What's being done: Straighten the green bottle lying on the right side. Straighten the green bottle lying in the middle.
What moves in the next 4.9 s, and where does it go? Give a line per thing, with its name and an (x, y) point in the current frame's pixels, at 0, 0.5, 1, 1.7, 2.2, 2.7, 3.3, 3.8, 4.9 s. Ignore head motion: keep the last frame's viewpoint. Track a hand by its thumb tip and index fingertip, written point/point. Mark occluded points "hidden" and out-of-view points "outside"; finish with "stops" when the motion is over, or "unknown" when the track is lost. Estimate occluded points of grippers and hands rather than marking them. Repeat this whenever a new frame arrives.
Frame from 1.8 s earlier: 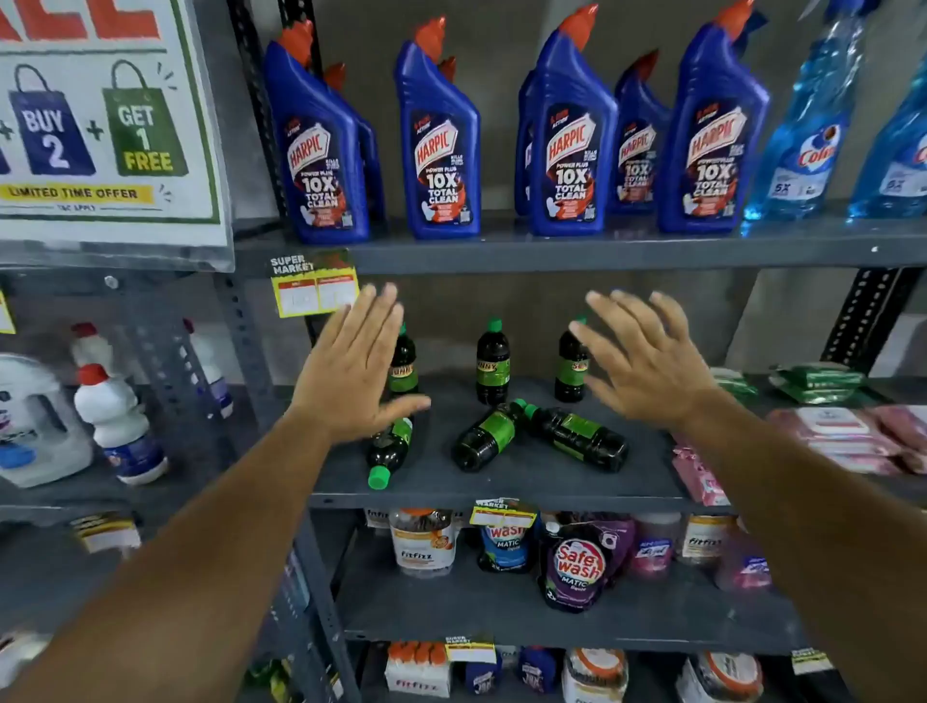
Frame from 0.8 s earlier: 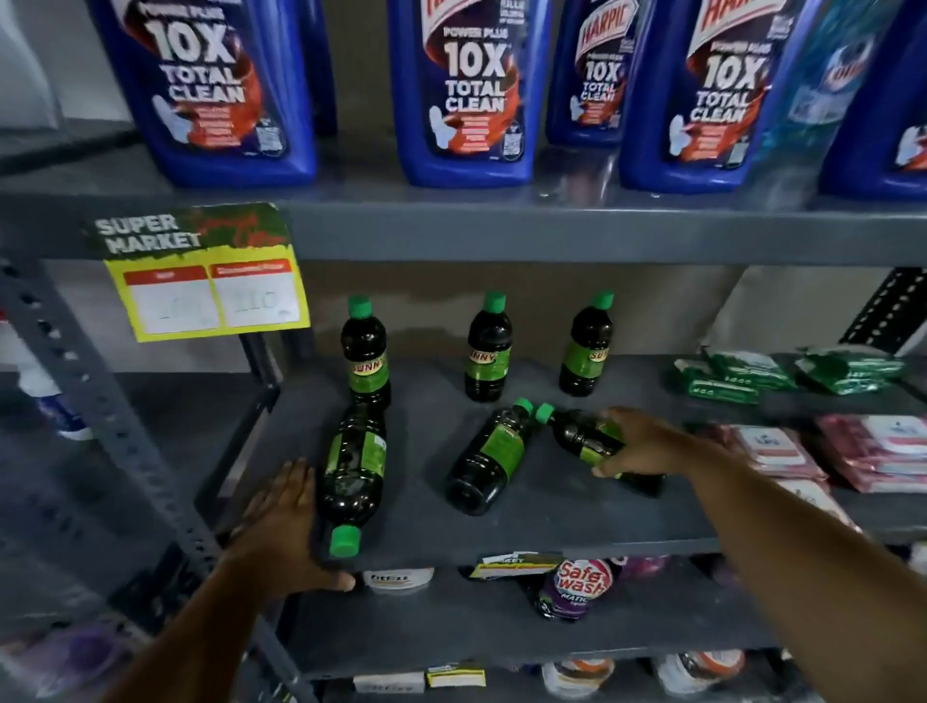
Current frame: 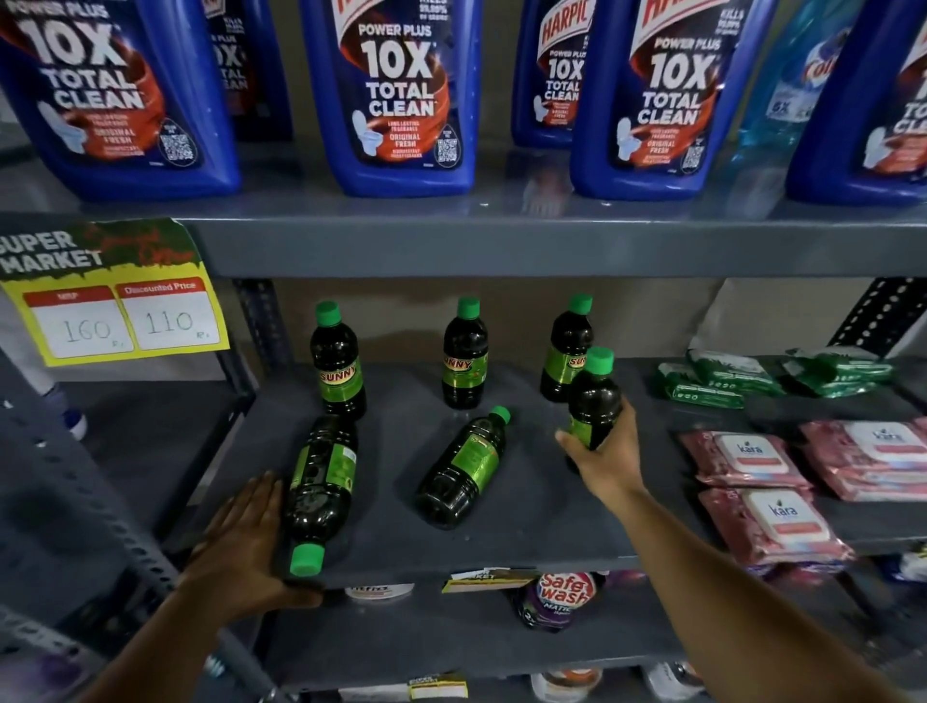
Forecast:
dark bottle with green cap and label: (463, 467) (463, 467) (463, 467) (463, 467) (463, 467) (460, 465) (470, 416) (478, 410) (471, 415)
right hand: (558, 436)/(599, 395) (561, 441)/(607, 415) (558, 432)/(616, 404) (560, 453)/(600, 416) (553, 444)/(622, 417) (438, 448)/(467, 442) (454, 456)/(489, 388) (448, 450)/(487, 406) (341, 497)/(284, 459)

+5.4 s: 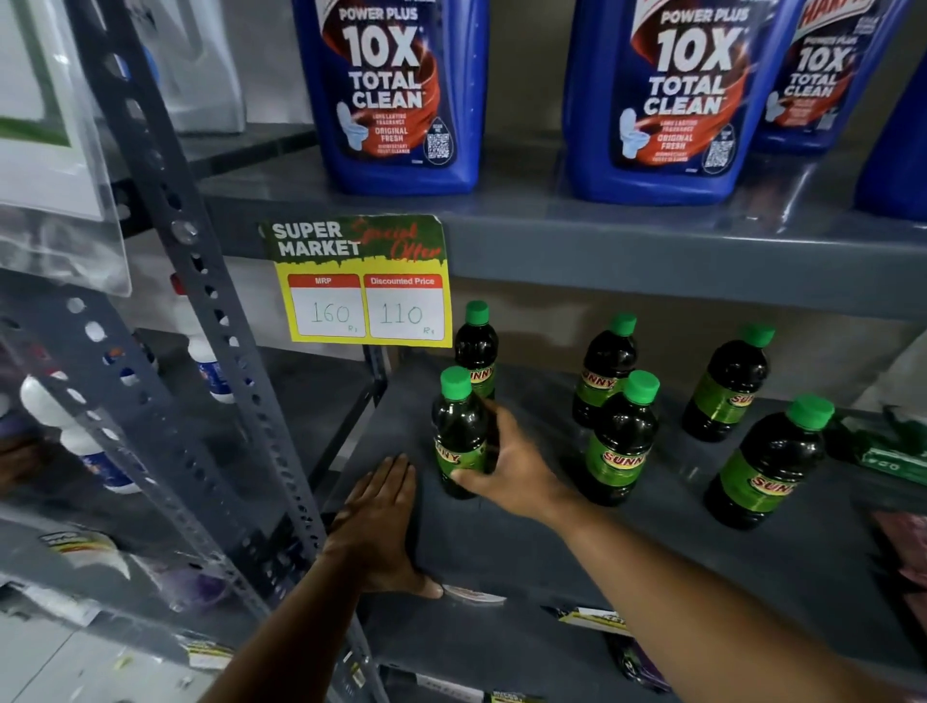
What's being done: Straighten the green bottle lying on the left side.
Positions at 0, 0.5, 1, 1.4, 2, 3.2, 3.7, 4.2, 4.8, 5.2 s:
dark bottle with green cap and label: (768, 465) (768, 465) (768, 465) (768, 465) (768, 465) (763, 462) (802, 537) (806, 545) stops
dark bottle with green cap and label: (620, 441) (620, 441) (620, 441) (620, 441) (620, 448) (615, 510) (615, 510) (615, 510) (618, 508) (617, 519)
dark bottle with green cap and label: (461, 435) (466, 428) (449, 469) (434, 494) stops
left hand: (450, 584)/(410, 450) (447, 582)/(410, 451) (447, 583)/(411, 449) (446, 585)/(422, 458) (452, 596)/(412, 462) (451, 598)/(420, 466) stops
right hand: (452, 476)/(471, 405) (449, 480)/(473, 418) (440, 529)/(458, 467) (456, 548)/(499, 469) (582, 492)/(620, 452) (715, 489)/(764, 470) (746, 574)/(801, 542) (744, 587)/(795, 546) (579, 571)/(619, 520) (577, 581)/(617, 520)

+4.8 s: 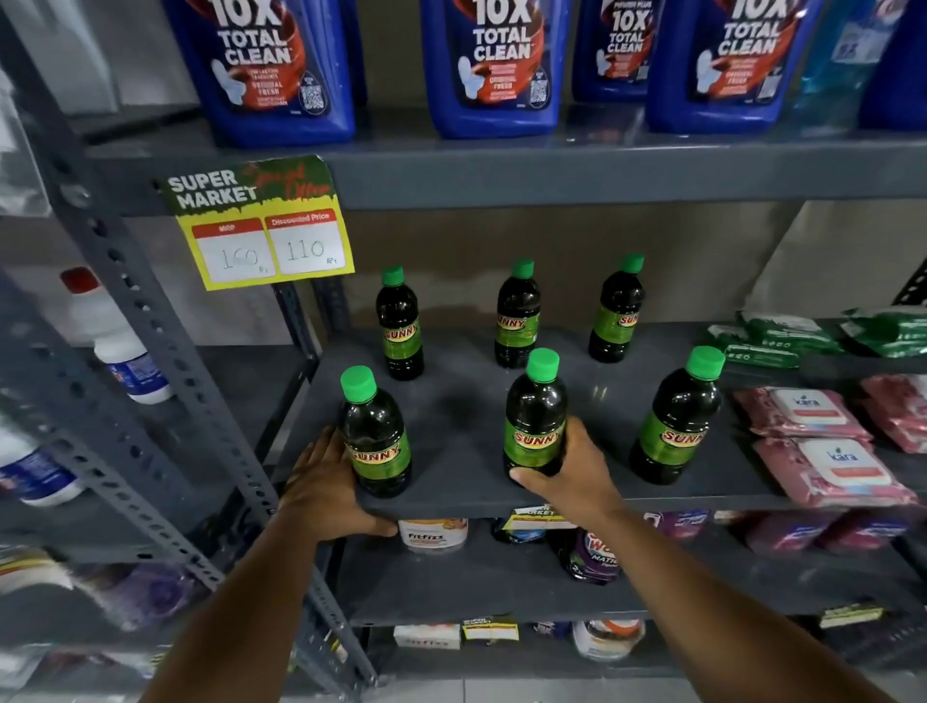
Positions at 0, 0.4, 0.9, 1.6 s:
right hand: (510, 478)/(537, 429) (509, 485)/(535, 430) (365, 502)/(399, 424) (386, 508)/(417, 424)

